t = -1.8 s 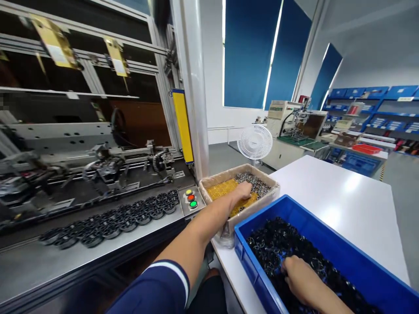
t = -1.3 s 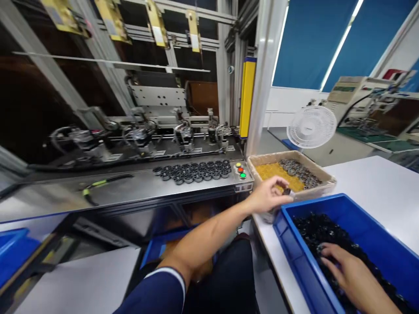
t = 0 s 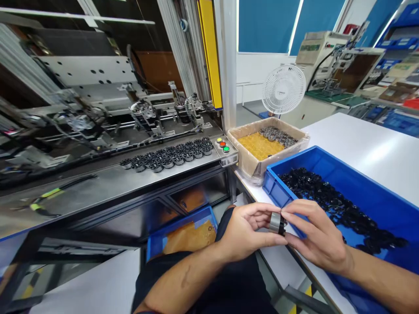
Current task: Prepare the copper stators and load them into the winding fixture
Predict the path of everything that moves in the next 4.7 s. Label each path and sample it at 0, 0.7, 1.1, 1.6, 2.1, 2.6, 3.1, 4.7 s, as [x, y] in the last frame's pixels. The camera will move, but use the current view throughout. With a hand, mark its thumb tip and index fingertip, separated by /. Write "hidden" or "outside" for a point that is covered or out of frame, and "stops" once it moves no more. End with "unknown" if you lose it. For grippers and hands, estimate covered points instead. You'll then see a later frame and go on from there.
silver metal stator core: [275, 222] [275, 223] [266, 201] [253, 212] [270, 218] [273, 225] [271, 224] [113, 171]
black plastic end cap: [282, 225] [281, 225] [268, 208] [248, 212] [264, 218] [266, 224] [265, 224] hidden
left hand: [287, 252]/[280, 214] [288, 249]/[281, 213] [267, 208]/[269, 195] [265, 229]/[264, 202] [282, 245]/[277, 208] [282, 251]/[279, 214] [281, 252]/[279, 216] [118, 170]/[115, 166]
right hand: [287, 230]/[282, 217] [281, 235]/[278, 219] [311, 187]/[317, 190] [310, 188]/[312, 195] [283, 228]/[285, 231] [285, 229]/[281, 220] [284, 233]/[280, 221] unknown

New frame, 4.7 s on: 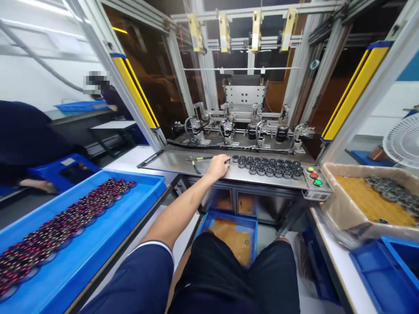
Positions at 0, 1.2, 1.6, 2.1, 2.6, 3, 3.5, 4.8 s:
silver metal stator core: hidden hidden hidden [406, 183] [384, 284] outside outside [375, 281]
black plastic end cap: hidden hidden hidden hidden hidden outside outside [369, 284]
left hand: [232, 163]/[231, 159] [381, 194]/[379, 187] [385, 193]/[381, 187] [418, 192]/[415, 186] outside/[396, 280] outside outside [402, 310]/[390, 284]

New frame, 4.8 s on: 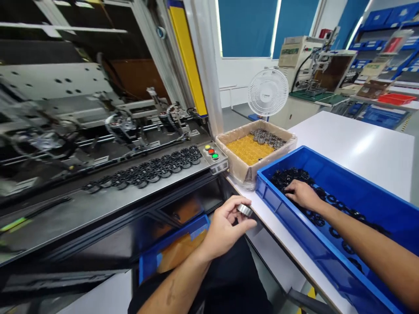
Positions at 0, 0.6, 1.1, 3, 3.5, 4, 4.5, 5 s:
silver metal stator core: [244, 210] [259, 222] [257, 224] [98, 192] hidden hidden hidden hidden
black plastic end cap: [242, 215] [253, 222] [251, 224] hidden hidden hidden hidden hidden
silver metal stator core: hidden hidden hidden hidden hidden hidden [263, 142] [236, 213]
left hand: [256, 218]/[253, 203] [266, 246]/[267, 210] [267, 252]/[264, 212] [111, 191]/[111, 185] [133, 177]/[126, 161] [262, 144]/[260, 140] [268, 146]/[265, 144] [245, 239]/[244, 203]
right hand: [283, 190]/[286, 190] [272, 221]/[264, 220] [272, 227]/[262, 221] unknown

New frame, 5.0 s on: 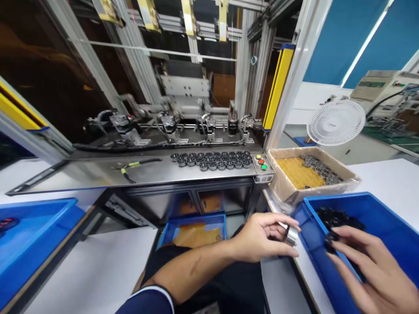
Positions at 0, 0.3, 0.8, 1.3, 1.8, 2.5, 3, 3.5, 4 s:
silver metal stator core: [292, 235] [308, 266] [304, 262] [308, 265] [308, 265] [318, 272] [293, 238] [297, 241] [308, 259]
black plastic end cap: [331, 242] [318, 272] [314, 268] [317, 272] [317, 271] [323, 282] [289, 242] [290, 239] [300, 255]
black plastic end cap: hidden hidden hidden hidden hidden hidden hidden [334, 242] [316, 264]
left hand: [302, 266]/[299, 228] [319, 308]/[317, 256] [319, 301]/[315, 256] [320, 303]/[319, 258] [320, 302]/[318, 257] [321, 293]/[324, 262] [307, 255]/[302, 235] [308, 266]/[306, 232] [322, 297]/[317, 248]
right hand: [332, 259]/[330, 250] [326, 284]/[326, 268] [320, 281]/[321, 263] [320, 279]/[318, 261] [317, 280]/[319, 262] [325, 304]/[327, 271] [340, 230]/[339, 226] [334, 244]/[339, 244] [319, 272]/[321, 266]

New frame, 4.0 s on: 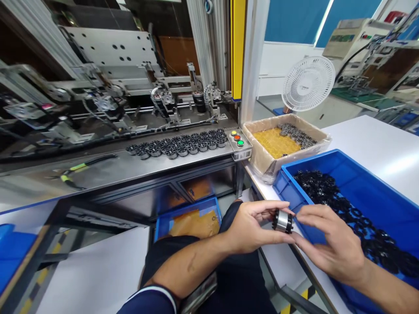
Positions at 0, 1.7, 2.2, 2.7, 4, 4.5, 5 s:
silver metal stator core: [282, 221] [179, 162] [157, 151] hidden hidden hidden hidden
black plastic end cap: [289, 223] [179, 158] hidden hidden hidden hidden hidden
silver metal stator core: hidden hidden hidden hidden [253, 199] [276, 225] [277, 222]
left hand: [294, 250]/[291, 209] [184, 169]/[186, 160] [161, 159]/[165, 152] [279, 138]/[279, 132] [256, 230]/[261, 191] [284, 262]/[285, 214] [284, 254]/[287, 213]

